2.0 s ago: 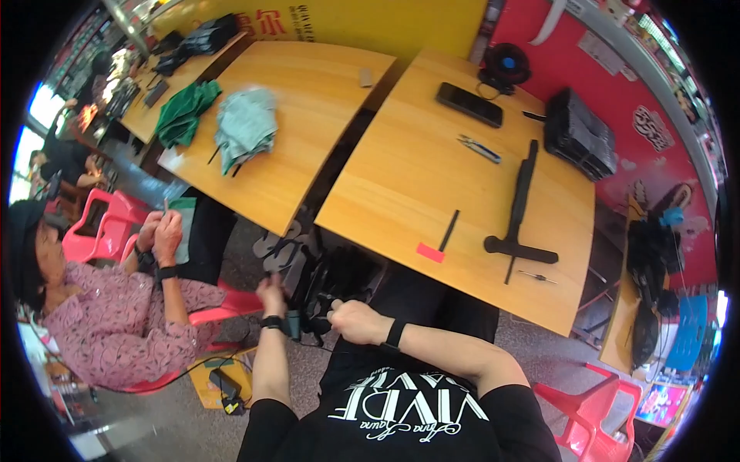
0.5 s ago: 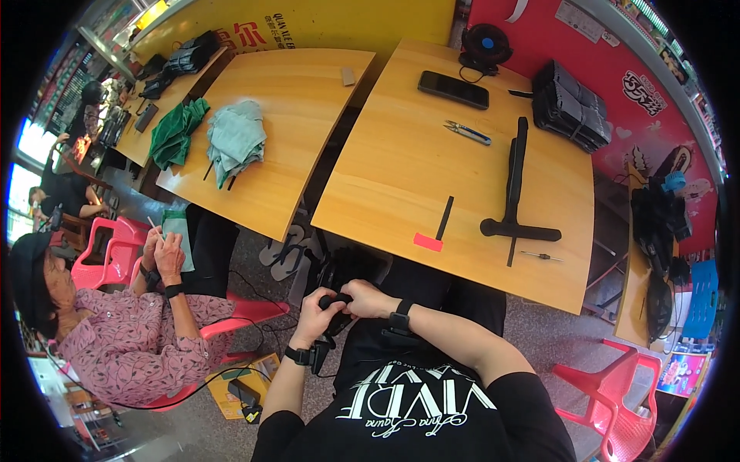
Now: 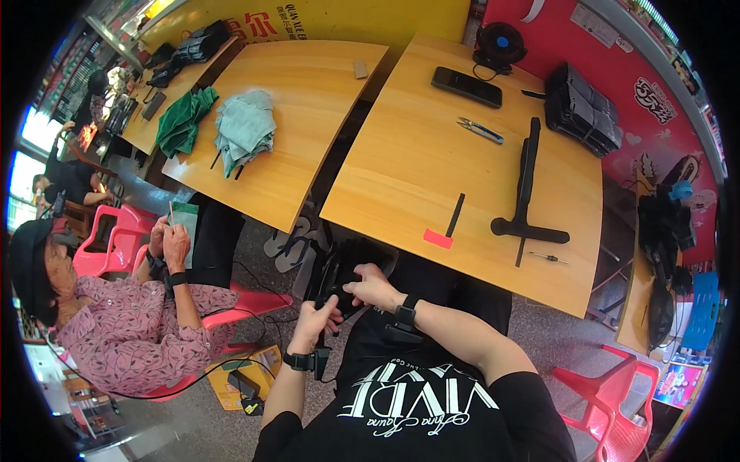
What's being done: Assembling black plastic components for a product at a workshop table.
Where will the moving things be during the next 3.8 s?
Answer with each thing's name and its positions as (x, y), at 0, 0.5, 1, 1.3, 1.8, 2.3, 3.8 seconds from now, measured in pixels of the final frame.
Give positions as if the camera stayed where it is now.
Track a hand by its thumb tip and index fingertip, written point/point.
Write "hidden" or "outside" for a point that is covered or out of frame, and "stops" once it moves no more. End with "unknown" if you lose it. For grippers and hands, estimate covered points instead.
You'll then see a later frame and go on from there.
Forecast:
left hand: (334, 296)/(338, 312) (340, 293)/(340, 296) (342, 302)/(342, 302) (335, 313)/(334, 310) (341, 315)/(339, 309) (314, 363)/(311, 360) (359, 298)/(364, 277)
right hand: (346, 286)/(354, 272) (342, 287)/(347, 287) (341, 295)/(342, 293) (344, 290)/(345, 291) (344, 291)/(345, 293) (351, 285)/(349, 286) (389, 349)/(385, 343)

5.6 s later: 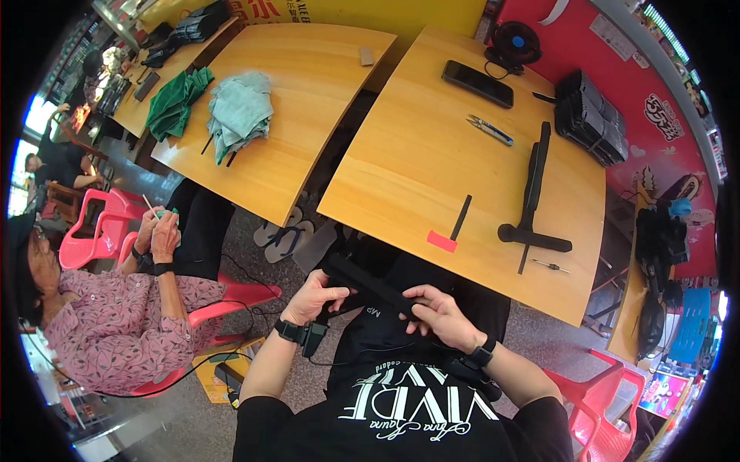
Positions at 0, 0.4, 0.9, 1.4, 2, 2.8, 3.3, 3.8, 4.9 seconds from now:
bundle of black padded straps: (535, 182) (535, 182) (535, 182) (535, 182) (546, 157) (493, 184) (636, 253) (488, 237) (455, 277)
black padded strap with grey edge: (372, 289) (388, 308) (601, 222) (606, 244) (619, 258) (572, 206) stops
flat grey and black strap: hidden (369, 294) (375, 205) (421, 190) stops
left hand: (349, 295)/(351, 287) (327, 289)/(325, 268) (444, 255)/(444, 221) (523, 202)/(507, 189) (542, 182)/(535, 172) (511, 234)/(509, 206) (387, 352)/(401, 337) (485, 313)/(493, 273) (485, 290)/(485, 277)
right hand: (413, 306)/(406, 296) (438, 323)/(418, 301) (595, 285)/(601, 259) (598, 292)/(597, 273) (596, 289)/(598, 275) (483, 275)/(539, 233) (615, 291)/(622, 285) (495, 291)/(508, 266) (479, 309)/(490, 284)

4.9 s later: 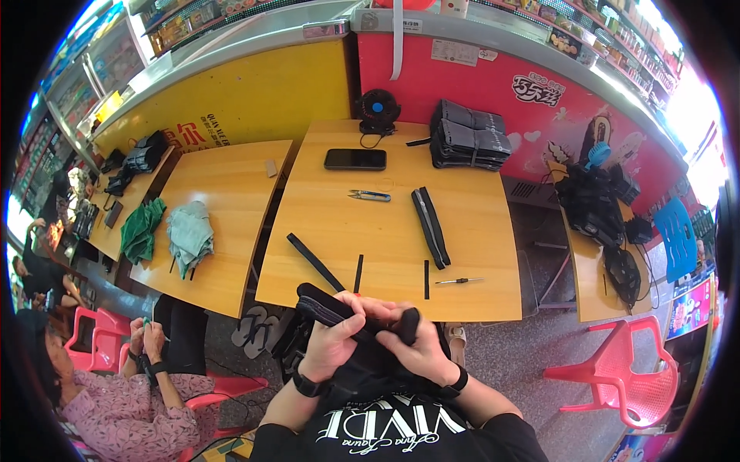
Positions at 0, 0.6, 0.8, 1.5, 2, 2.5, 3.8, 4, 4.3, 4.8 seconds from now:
bundle of black padded straps: (347, 318) (308, 306) (362, 316) (347, 308) (358, 291) (236, 212) (243, 198) stops
black padded strap with grey edge: (431, 226) (431, 226) (431, 226) (431, 220) (365, 287) hidden hidden hidden hidden hidden
left hand: (358, 318)/(362, 310) (309, 291)/(319, 285) (387, 325)/(380, 287) (354, 305)/(367, 288) (360, 296)/(369, 260) (253, 212)/(245, 194) (310, 369)/(304, 371) (323, 356)/(321, 361) (316, 358)/(322, 361) (292, 345)/(302, 348)
right hand: (379, 336)/(379, 314) (405, 324)/(405, 284) (384, 297)/(385, 268) (436, 259)/(442, 239) (390, 326)/(389, 305) (419, 316)/(422, 303) (407, 343)/(404, 333) (404, 353)/(401, 343) (405, 354)/(402, 345) (368, 361)/(362, 351)

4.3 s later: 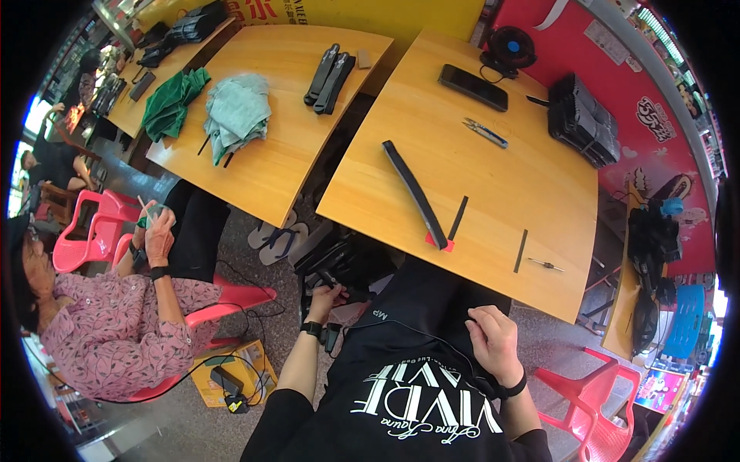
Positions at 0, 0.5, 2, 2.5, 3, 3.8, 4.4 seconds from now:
bundle of black and grey straps: hidden (331, 289) (296, 296) (319, 294) (336, 303) (351, 310) (342, 314)
left hand: (340, 285)/(345, 290) (322, 267)/(331, 272) (283, 274)/(291, 296) (303, 262)/(307, 289) (298, 246)/(301, 268) (303, 265)/(297, 278) (320, 291)/(317, 292)
right hand: (470, 324)/(473, 314) (430, 322)/(430, 310) (404, 321)/(403, 309) (339, 306)/(344, 283) (356, 310)/(352, 295) (361, 329)/(368, 326) (359, 328)/(368, 326)

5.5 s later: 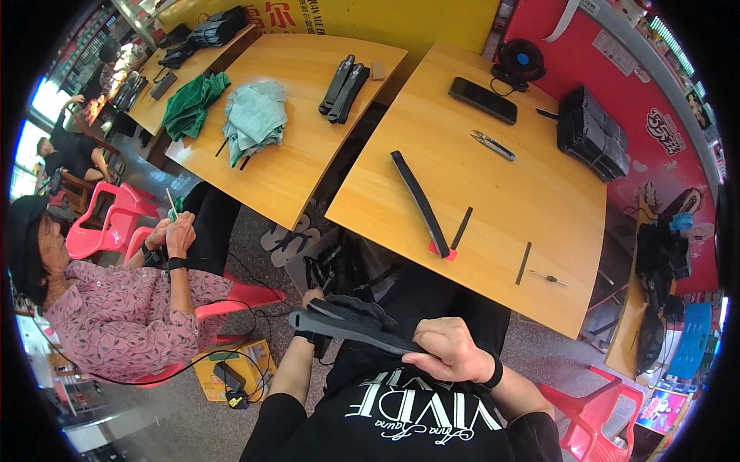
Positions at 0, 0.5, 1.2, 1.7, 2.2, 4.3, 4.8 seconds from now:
bundle of black and grey straps: (356, 325) (374, 321) (400, 328) (392, 316) (385, 316) (375, 310) (371, 315)
left hand: (330, 309)/(326, 309) (331, 279)/(337, 289) (379, 332)/(402, 306) (379, 321)/(389, 299) (386, 319)/(373, 300) (378, 329)/(372, 307) (380, 328)/(386, 304)
right hand: (403, 360)/(433, 352) (418, 356)/(440, 350) (439, 362)/(454, 352) (437, 354)/(449, 336) (421, 329)/(438, 286) (416, 336)/(417, 319) (412, 338)/(415, 322)

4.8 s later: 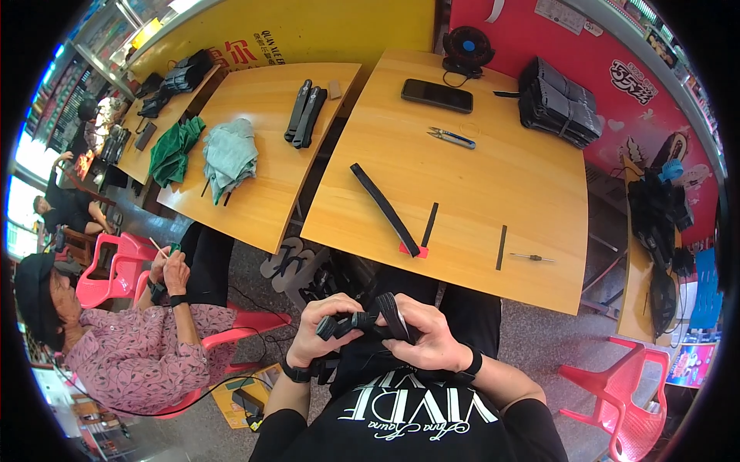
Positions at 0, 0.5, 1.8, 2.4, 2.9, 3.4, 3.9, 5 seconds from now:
bundle of black padded straps: (305, 114) (305, 114) (305, 114) (305, 114) (305, 114) (305, 114) (301, 109) (324, 178)
flat grey and black strap: (386, 209) (386, 209) (386, 209) (386, 209) (384, 205) (491, 207) stops
bundle of black and grey straps: (347, 325) (356, 323) (258, 349) (262, 339) (292, 303) (395, 242) (442, 235) (456, 225)
black padded strap: (392, 318) (394, 304) (482, 302) hidden hidden hidden hidden hidden
left hand: (362, 336)/(361, 312) (371, 345)/(373, 312) (255, 356)/(233, 313) (239, 337)/(233, 304) (271, 285)/(275, 254) (391, 217)/(399, 198) (327, 112)/(303, 102) (331, 229)/(330, 174)
right hand: (389, 340)/(387, 325) (386, 337)/(389, 318) (457, 310)/(449, 295) (347, 307)/(344, 287) (396, 242)/(395, 234) (464, 261)/(471, 223) (462, 276)/(442, 240) (472, 259)/(446, 236)

